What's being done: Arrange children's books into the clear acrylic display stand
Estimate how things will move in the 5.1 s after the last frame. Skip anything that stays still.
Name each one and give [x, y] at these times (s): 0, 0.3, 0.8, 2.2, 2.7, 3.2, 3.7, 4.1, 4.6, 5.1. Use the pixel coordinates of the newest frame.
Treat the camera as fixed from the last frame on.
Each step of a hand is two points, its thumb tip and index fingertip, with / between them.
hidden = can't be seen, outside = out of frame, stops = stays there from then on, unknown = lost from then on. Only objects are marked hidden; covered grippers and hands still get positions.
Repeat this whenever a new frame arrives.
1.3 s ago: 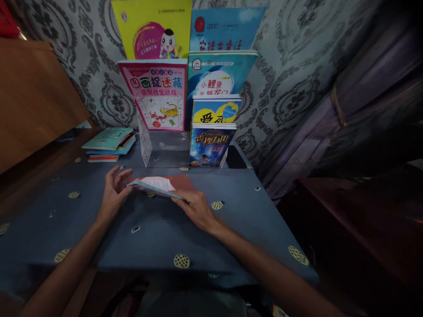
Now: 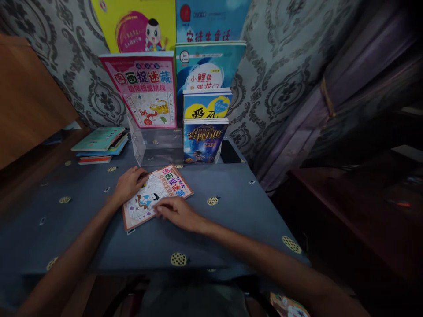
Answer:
left hand: [147, 176]/[147, 176] [155, 186]/[157, 179] [141, 195]/[140, 183] [190, 199]/[185, 186] [187, 194]/[184, 187] [185, 193]/[184, 188] [186, 196]/[183, 187] [186, 196]/[183, 187] [185, 196]/[182, 189] [144, 185]/[146, 177]
right hand: [154, 209]/[150, 211] [159, 182]/[153, 174] [163, 186]/[165, 172] [198, 183]/[190, 177] [197, 185]/[188, 177] [196, 187]/[188, 179] [197, 187]/[189, 179] [195, 187]/[188, 179] [192, 190]/[184, 186] [186, 202]/[180, 197]

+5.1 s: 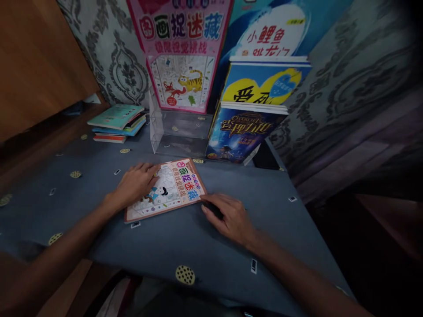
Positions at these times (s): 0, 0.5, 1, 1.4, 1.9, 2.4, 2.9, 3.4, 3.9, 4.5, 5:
orange-bordered white picture puzzle book: [165, 188] [162, 195] [161, 189] [162, 188] [162, 188] [162, 189] [161, 189] [162, 188] [159, 190] [160, 189] [156, 186]
left hand: [156, 176]/[159, 167] [143, 193]/[138, 193] [146, 181]/[140, 183] [152, 183]/[148, 183] [173, 225]/[176, 210] [172, 220]/[176, 210] [169, 219]/[177, 212] [160, 196]/[166, 189] [149, 172]/[151, 164] [145, 169]/[144, 164] [135, 159]/[138, 157]
right hand: [204, 207]/[197, 199] [184, 184]/[180, 176] [179, 185]/[177, 174] [180, 184]/[178, 171] [193, 217]/[179, 204] [196, 216]/[185, 201] [188, 231]/[174, 222] [174, 192]/[171, 181] [167, 178]/[171, 165] [171, 173]/[182, 156] [176, 172]/[171, 168]

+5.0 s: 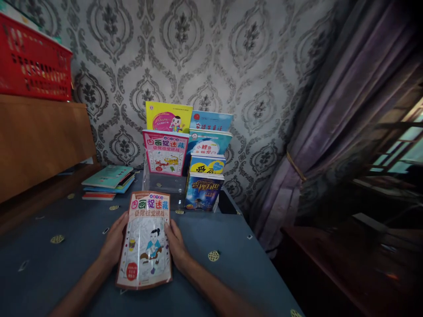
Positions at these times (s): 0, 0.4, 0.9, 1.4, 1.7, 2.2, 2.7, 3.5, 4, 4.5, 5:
orange-bordered white picture puzzle book: [147, 239] [158, 213] [162, 216] [163, 214] [163, 213] [164, 213] [166, 212] [165, 212] [164, 212] [164, 174] [166, 136]
left hand: [132, 214]/[133, 212] [145, 198]/[149, 191] [151, 217]/[149, 204] [149, 213]/[148, 204] [147, 209]/[149, 205] [149, 212]/[150, 208] [149, 211]/[151, 207] [150, 212]/[149, 210] [148, 208]/[147, 205] unknown
right hand: [165, 222]/[159, 220] [173, 210]/[170, 201] [178, 224]/[177, 214] [180, 223]/[178, 213] [183, 222]/[178, 213] [184, 221]/[178, 212] [184, 221]/[179, 213] [183, 222]/[178, 214] [181, 221]/[176, 214] [183, 187]/[179, 184] [185, 149]/[183, 150]

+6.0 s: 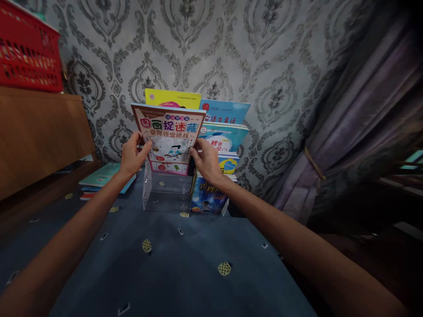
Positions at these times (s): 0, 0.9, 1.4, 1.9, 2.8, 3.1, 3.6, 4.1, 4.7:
orange-bordered white picture puzzle book: [169, 136] [170, 134] [171, 134] [168, 140] [169, 148] stops
left hand: [151, 141]/[145, 143] [152, 141]/[146, 144] [153, 141]/[147, 143] [154, 145]/[147, 149] [152, 151]/[149, 147] [153, 152]/[150, 148] [152, 151]/[150, 147] [153, 149]/[151, 147] [149, 142]/[150, 147]
right hand: [191, 148]/[190, 148] [192, 147]/[190, 146] [193, 146]/[191, 145] [191, 150]/[192, 149] [193, 144]/[192, 137] [191, 145]/[190, 141] [192, 145]/[188, 142] [194, 145]/[186, 136] [184, 124]/[183, 124]

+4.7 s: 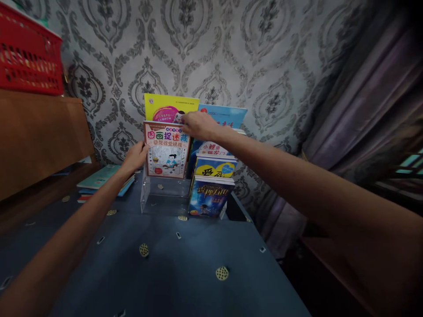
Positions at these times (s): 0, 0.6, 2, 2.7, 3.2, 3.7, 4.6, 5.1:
left hand: [147, 146]/[148, 150] [149, 143]/[150, 145] [150, 132]/[151, 138] [150, 131]/[152, 138] unknown
right hand: [182, 128]/[182, 128] [185, 125]/[183, 127] [188, 124]/[187, 128] [198, 115]/[191, 117] [200, 133]/[196, 127] [200, 132]/[196, 129] [192, 127]/[186, 129] [192, 129]/[186, 128]

